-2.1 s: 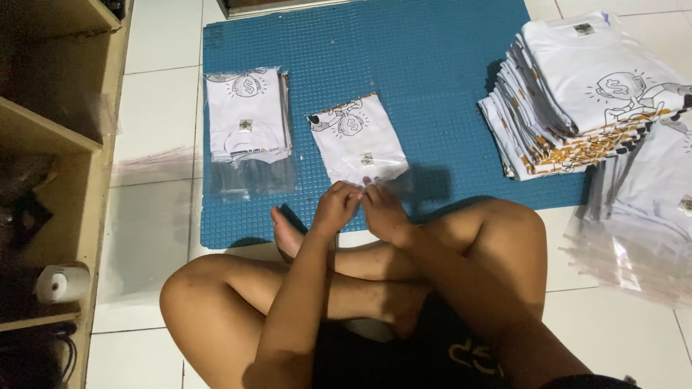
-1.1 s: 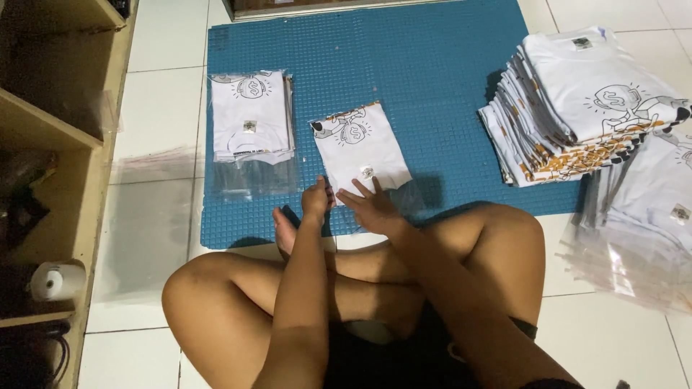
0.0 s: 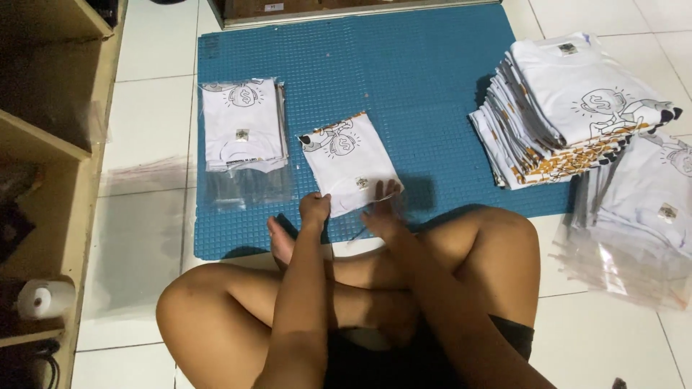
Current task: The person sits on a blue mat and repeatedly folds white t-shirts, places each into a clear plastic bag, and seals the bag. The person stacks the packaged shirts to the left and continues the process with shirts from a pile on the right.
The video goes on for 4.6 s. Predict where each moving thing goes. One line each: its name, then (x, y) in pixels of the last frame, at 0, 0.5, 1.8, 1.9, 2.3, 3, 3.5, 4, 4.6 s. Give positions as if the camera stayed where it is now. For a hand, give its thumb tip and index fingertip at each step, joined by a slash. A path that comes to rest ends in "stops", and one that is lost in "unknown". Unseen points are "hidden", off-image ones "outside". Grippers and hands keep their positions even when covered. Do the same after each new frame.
white t-shirt in clear plastic bag: (351, 166) (348, 164) (349, 165) (349, 168) (347, 171) (243, 129) (240, 124) stops
left hand: (328, 194)/(322, 196) (332, 195)/(321, 198) (341, 194)/(329, 192) (338, 190)/(324, 192) (330, 182)/(329, 171) (221, 154)/(213, 149) (212, 144)/(210, 152) (207, 161)/(183, 160) (322, 226)/(308, 218)
right hand: (364, 213)/(380, 189) (352, 185)/(374, 162) (390, 177)/(394, 186) (388, 184)/(394, 194) (388, 163)/(373, 176) (395, 161)/(387, 170) (392, 160)/(387, 170) (426, 148)/(424, 150) (612, 107)/(609, 122)

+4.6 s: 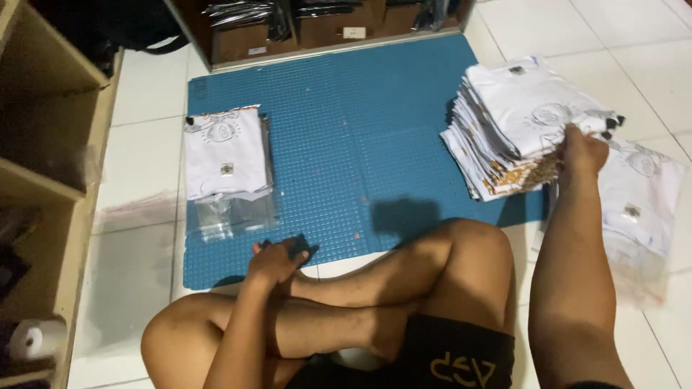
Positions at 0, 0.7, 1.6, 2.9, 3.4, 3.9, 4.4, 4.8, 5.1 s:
folded white printed t-shirt: (535, 105) (535, 90) (358, 216) (343, 201) (347, 208) (349, 211) (347, 203) stops
left hand: (306, 251)/(293, 245) (304, 258)/(293, 248) (313, 219)/(306, 214) (326, 226)/(315, 234) (319, 222)/(314, 230) (309, 191)/(305, 193) (303, 186)/(302, 186) (310, 192)/(306, 198) (315, 197)/(302, 191)
right hand: (567, 125)/(567, 139) (547, 90)/(561, 85) (382, 183)/(377, 187) (369, 197)/(377, 197) (369, 200)/(383, 199) (363, 175)/(370, 178) (363, 166)/(370, 169) (368, 177)/(378, 176) (372, 184)/(380, 177)

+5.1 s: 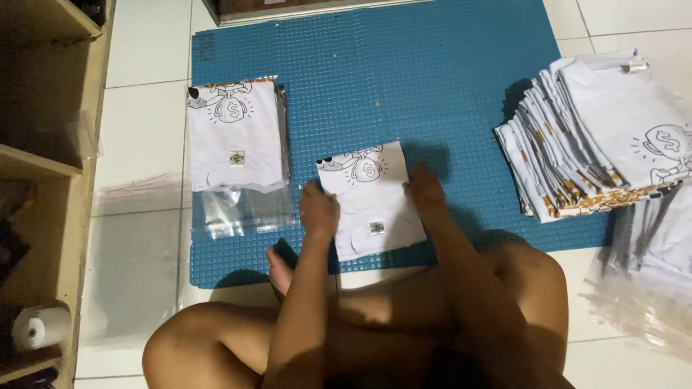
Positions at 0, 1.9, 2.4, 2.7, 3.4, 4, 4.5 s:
folded white printed t-shirt: (370, 200) (364, 210) (364, 210) (364, 210) (372, 210) (389, 207) (433, 205)
clear plastic bag: hidden hidden (135, 272) (148, 272) (314, 198) (335, 200) (334, 199)
left hand: (336, 195)/(322, 187) (193, 212)/(187, 211) (192, 256)/(174, 248) (181, 253)/(170, 248) (282, 204)/(295, 192) (314, 233)/(325, 221) (320, 223)/(322, 215)

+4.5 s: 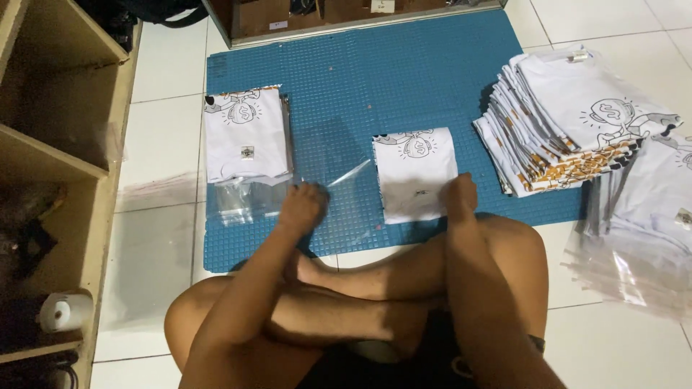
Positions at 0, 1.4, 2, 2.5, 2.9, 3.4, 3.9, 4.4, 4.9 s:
folded white printed t-shirt: (417, 176) (438, 172) (418, 170) (418, 172) (420, 172) (438, 162) (434, 159) (417, 160) (418, 157)
clear plastic bag: (333, 184) (340, 160) (337, 160) (338, 159) (338, 158) (339, 153) (346, 151) (346, 149) (337, 150)
left hand: (321, 205)/(323, 199) (339, 210)/(338, 199) (349, 214)/(343, 200) (349, 214)/(344, 199) (350, 214)/(345, 200) (335, 210)/(341, 199) (341, 212)/(350, 198) (341, 212)/(349, 200) (330, 205)/(329, 200)
right hand: (452, 186)/(462, 183) (455, 159)/(453, 157) (385, 205)/(414, 173) (393, 198)/(416, 170) (406, 192)/(417, 170) (427, 173)/(435, 150) (426, 172)/(416, 148) (412, 176)/(415, 161) (414, 178)/(410, 171)

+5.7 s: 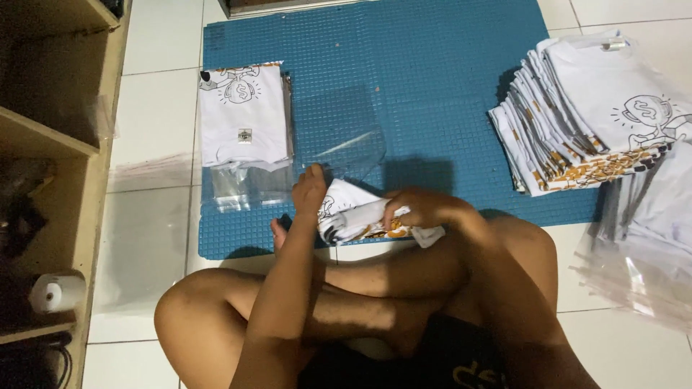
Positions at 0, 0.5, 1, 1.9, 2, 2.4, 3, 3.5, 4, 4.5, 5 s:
folded white printed t-shirt: (373, 216) (375, 201) (387, 175) (377, 186) (379, 183) (369, 202) (364, 189) (370, 185) (367, 186) (370, 178) (367, 163)
clear plastic bag: (337, 136) (341, 137) (350, 131) (358, 147) (361, 145) (355, 149) (349, 158) (362, 151) (361, 148) (367, 133) (360, 133)
left hand: (324, 182)/(315, 171) (339, 185)/(338, 175) (343, 172)/(346, 162) (379, 184)/(381, 169) (380, 188)/(386, 174) (364, 202)/(368, 185) (358, 197)/(363, 175) (364, 201)/(371, 177) (379, 209)/(383, 192) (366, 193)/(335, 153) (352, 171)/(353, 144)
right hand: (403, 219)/(389, 228) (398, 209)/(385, 211) (394, 190)/(387, 187) (379, 193)/(373, 181) (381, 194)/(376, 185) (374, 210)/(364, 191) (370, 207)/(360, 196) (379, 200)/(373, 182) (374, 203)/(372, 184) (376, 197)/(373, 168) (370, 172)/(364, 145)

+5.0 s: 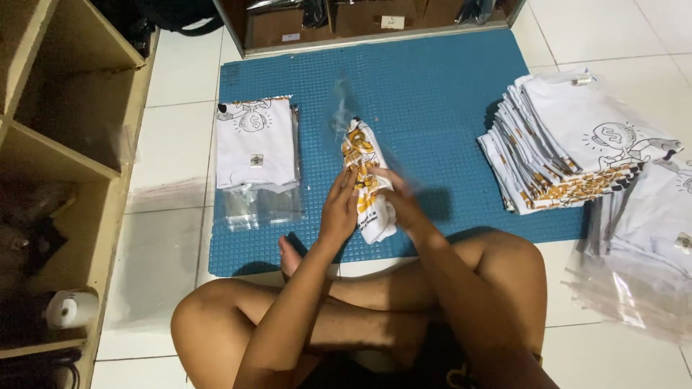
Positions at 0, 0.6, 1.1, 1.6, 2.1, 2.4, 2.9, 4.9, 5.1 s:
folded white printed t-shirt: (369, 183) (377, 176) (390, 169) (391, 164) (402, 157) (386, 164) (358, 190) (366, 201) (366, 201)
clear plastic bag: (362, 157) (366, 150) (386, 151) (392, 159) (402, 174) (400, 181) (370, 200) (375, 209) (374, 207)
left hand: (355, 190)/(356, 166) (370, 205)/(372, 182) (374, 214)/(379, 191) (378, 215)/(379, 190) (401, 236)/(405, 207) (346, 204)/(348, 185) (335, 185)/(335, 193) (364, 194)/(339, 194) (361, 194)/(339, 195)
right hand: (371, 190)/(366, 167) (385, 187)/(384, 167) (395, 184)/(392, 161) (396, 176)/(399, 149) (404, 168)/(411, 141) (389, 178)/(386, 157) (351, 213)/(350, 185) (357, 189)/(369, 161) (355, 191)/(368, 167)

